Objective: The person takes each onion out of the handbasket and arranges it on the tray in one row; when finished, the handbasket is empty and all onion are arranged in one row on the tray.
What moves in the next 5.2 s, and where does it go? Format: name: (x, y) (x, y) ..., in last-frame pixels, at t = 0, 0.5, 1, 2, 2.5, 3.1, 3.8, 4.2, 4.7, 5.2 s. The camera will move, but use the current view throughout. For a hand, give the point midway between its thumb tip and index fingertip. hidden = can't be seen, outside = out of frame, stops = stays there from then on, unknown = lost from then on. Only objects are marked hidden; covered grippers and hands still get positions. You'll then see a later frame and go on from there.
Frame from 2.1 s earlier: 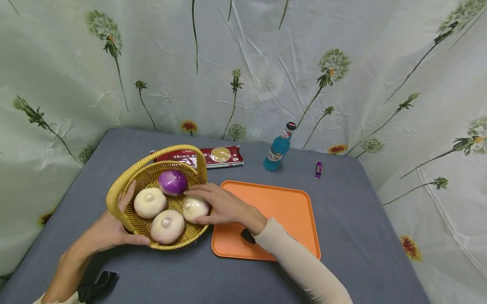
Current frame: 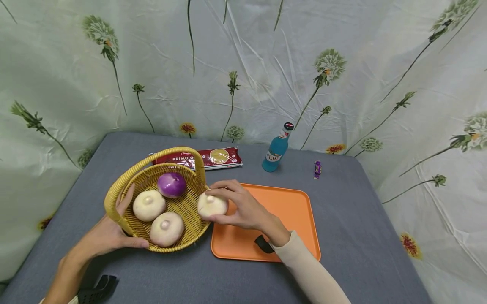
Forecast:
white onion with purple tinge: (212, 205) (223, 204) (242, 202) (275, 203) (285, 202) (296, 201) (301, 201) stops
right hand: (206, 208) (217, 206) (237, 203) (271, 204) (282, 203) (295, 200) (300, 200) stops

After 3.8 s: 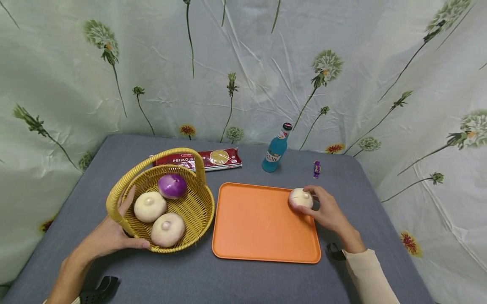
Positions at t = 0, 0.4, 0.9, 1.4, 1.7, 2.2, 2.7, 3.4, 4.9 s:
right hand: (300, 200) (300, 199) (300, 199) (300, 198) (298, 197) (287, 192) (269, 192) (239, 195) (182, 218)

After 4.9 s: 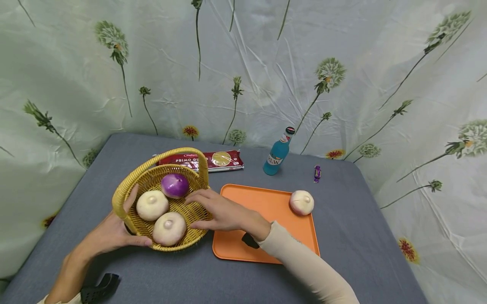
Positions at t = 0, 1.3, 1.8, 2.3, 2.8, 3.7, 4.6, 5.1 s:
pale pinkish-white onion: (169, 229) (169, 229) (170, 230) (169, 229) (170, 229) (172, 221) (195, 211) (210, 205)
right hand: (185, 217) (165, 229) (164, 232) (164, 232) (165, 231) (169, 224) (193, 213) (208, 206)

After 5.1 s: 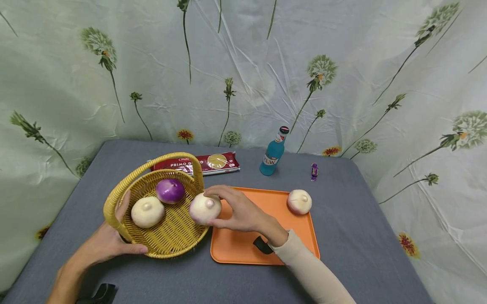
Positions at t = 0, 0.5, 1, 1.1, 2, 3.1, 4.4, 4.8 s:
pale pinkish-white onion: (205, 209) (217, 203) (228, 201) (230, 201) (240, 200) (254, 200) (272, 198) (274, 197)
right hand: (203, 210) (216, 205) (227, 203) (229, 203) (239, 201) (254, 202) (272, 200) (273, 199)

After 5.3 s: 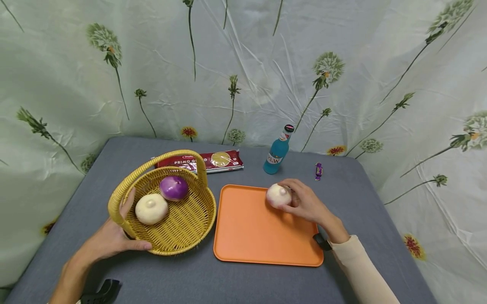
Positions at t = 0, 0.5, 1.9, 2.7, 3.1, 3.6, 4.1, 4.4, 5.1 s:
right hand: (276, 197) (277, 198) (277, 199) (276, 198) (274, 197) (270, 197) (263, 195) (257, 195) (238, 197)

